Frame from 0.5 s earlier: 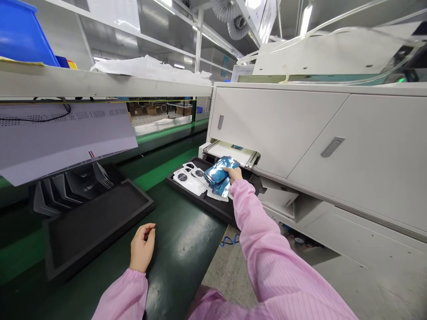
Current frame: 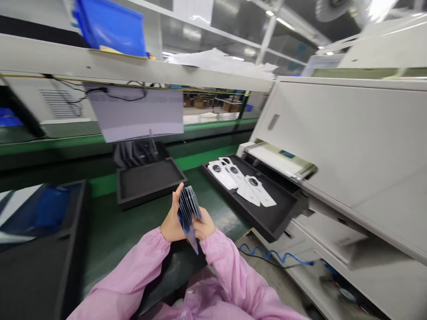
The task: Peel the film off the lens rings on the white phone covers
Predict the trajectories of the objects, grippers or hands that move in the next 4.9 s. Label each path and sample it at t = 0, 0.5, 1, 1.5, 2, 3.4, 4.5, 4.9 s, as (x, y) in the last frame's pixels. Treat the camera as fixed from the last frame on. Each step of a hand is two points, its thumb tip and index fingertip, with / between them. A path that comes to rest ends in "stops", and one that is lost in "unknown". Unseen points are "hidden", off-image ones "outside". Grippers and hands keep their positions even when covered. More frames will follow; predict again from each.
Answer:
stack of white phone covers: (189, 215) (155, 244) (162, 226) (168, 223) (157, 220) (158, 236) (158, 233) (156, 231)
right hand: (188, 201)/(185, 205) (156, 231)/(149, 250) (156, 255)/(151, 206) (155, 251)/(161, 203) (144, 237)/(147, 213) (160, 224)/(154, 214) (165, 218)/(159, 210) (166, 215)/(161, 207)

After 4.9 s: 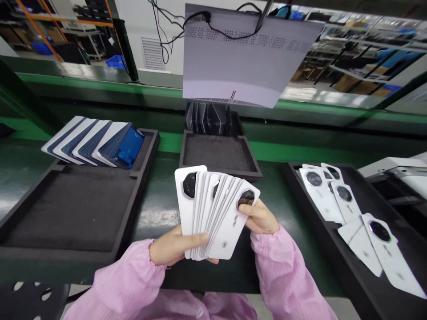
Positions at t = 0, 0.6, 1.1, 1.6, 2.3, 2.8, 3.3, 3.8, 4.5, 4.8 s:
stack of white phone covers: (213, 213) (214, 211) (219, 216) (227, 245) (231, 221) (225, 214) stops
left hand: (211, 234)/(226, 233) (214, 240)/(225, 230) (215, 248)/(223, 237) (219, 281)/(240, 267) (221, 223)/(228, 218) (208, 207)/(210, 198) (208, 207)/(209, 197) (213, 211)/(213, 198) (214, 209)/(213, 195) (214, 210)/(213, 195)
right hand: (237, 206)/(228, 189) (234, 205)/(228, 188) (234, 232)/(225, 205) (248, 239)/(206, 199) (240, 202)/(235, 191) (241, 199)/(236, 189) (237, 199)/(232, 188) (231, 201)/(229, 189) (233, 200)/(231, 182) (236, 199)/(233, 183)

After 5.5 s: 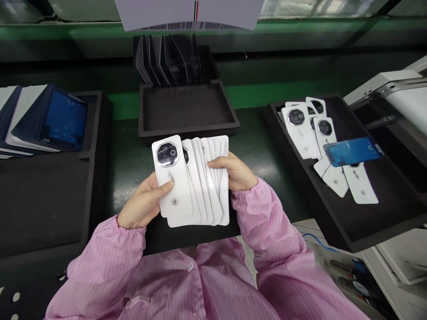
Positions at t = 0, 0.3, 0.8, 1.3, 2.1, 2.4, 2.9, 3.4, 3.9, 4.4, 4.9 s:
stack of white phone covers: (193, 180) (191, 180) (186, 180) (185, 181) (180, 179) (179, 178) (179, 180) (182, 182) (182, 184) (180, 176) (184, 180)
left hand: (175, 181)/(179, 165) (170, 177)/(173, 161) (169, 177)/(171, 163) (167, 178)/(171, 162) (165, 178)/(164, 164) (164, 180)/(161, 164) (164, 178)/(165, 162) (164, 179)/(161, 158) (165, 180)/(161, 159) (165, 179)/(160, 156) (162, 176)/(163, 161)
right hand: (206, 164)/(199, 149) (204, 166)/(196, 154) (199, 173)/(192, 155) (197, 176)/(190, 153) (195, 175)/(188, 158) (196, 176)/(189, 157) (193, 176)/(186, 159) (195, 177)/(190, 160) (195, 176)/(187, 159) (194, 177)/(192, 155) (199, 174)/(194, 157)

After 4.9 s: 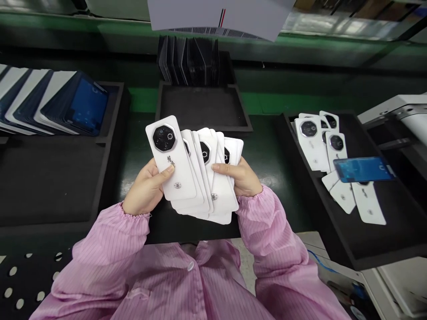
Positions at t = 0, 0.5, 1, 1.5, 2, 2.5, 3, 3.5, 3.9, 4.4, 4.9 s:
stack of white phone covers: (195, 172) (201, 173) (201, 172) (202, 171) (196, 180) (198, 171) (171, 201) (152, 190) (168, 181) (165, 187) (164, 189)
left hand: (175, 165)/(177, 152) (178, 168)/(182, 154) (184, 184)/(178, 156) (199, 203)/(194, 164) (182, 198)/(175, 155) (189, 195)/(189, 161) (193, 227)/(160, 178) (103, 171)/(143, 134) (167, 180)/(172, 165) (155, 184)/(173, 173) (157, 186)/(168, 175)
right hand: (212, 167)/(208, 151) (218, 161)/(212, 147) (196, 189)/(203, 145) (190, 194)/(205, 163) (181, 202)/(203, 170) (194, 171)/(210, 157) (178, 172)/(154, 171) (184, 189)/(169, 181) (181, 199)/(175, 181) (185, 203)/(177, 184) (186, 204)/(182, 188)

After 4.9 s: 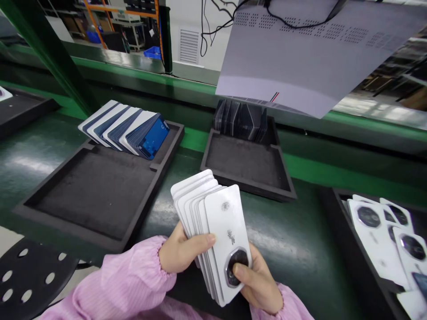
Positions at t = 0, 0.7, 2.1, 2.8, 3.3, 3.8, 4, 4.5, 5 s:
stack of white phone covers: (213, 236) (215, 231) (212, 229) (195, 221) (193, 222) (203, 228) (214, 231) (223, 236) (222, 237)
left hand: (215, 236)/(221, 224) (219, 231)/(222, 213) (208, 230)/(212, 210) (201, 221)/(204, 203) (200, 226)/(208, 210) (207, 224)/(212, 207) (212, 225)/(218, 210) (212, 222)/(216, 205) (210, 223)/(214, 208)
right hand: (235, 265)/(226, 240) (238, 257)/(226, 236) (254, 250)/(245, 229) (269, 240)/(266, 216) (263, 244)/(254, 222) (266, 253)/(257, 232) (263, 242)/(254, 223) (272, 244)/(261, 224) (270, 246)/(261, 227)

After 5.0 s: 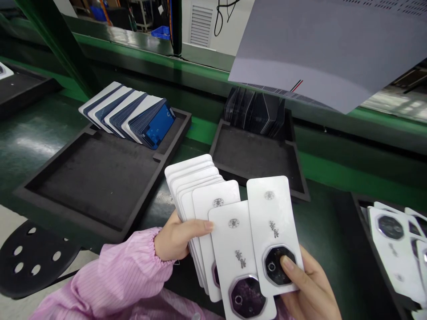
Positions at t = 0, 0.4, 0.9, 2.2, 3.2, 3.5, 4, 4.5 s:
stack of white phone covers: (228, 238) (225, 239) (227, 241) (236, 233) (214, 229) (216, 230) (226, 215) (221, 213)
left hand: (218, 224)/(222, 207) (212, 220)/(220, 191) (216, 218)/(226, 196) (227, 239)/(234, 216) (213, 225)/(221, 203) (216, 232)/(225, 215) (234, 233)/(219, 194) (230, 223)/(217, 198)
right hand: (282, 253)/(271, 230) (281, 251)/(268, 228) (278, 251)/(263, 228) (268, 249)/(261, 229) (233, 265)/(234, 240) (227, 260)/(226, 228) (235, 250)/(244, 221) (224, 245)/(242, 218)

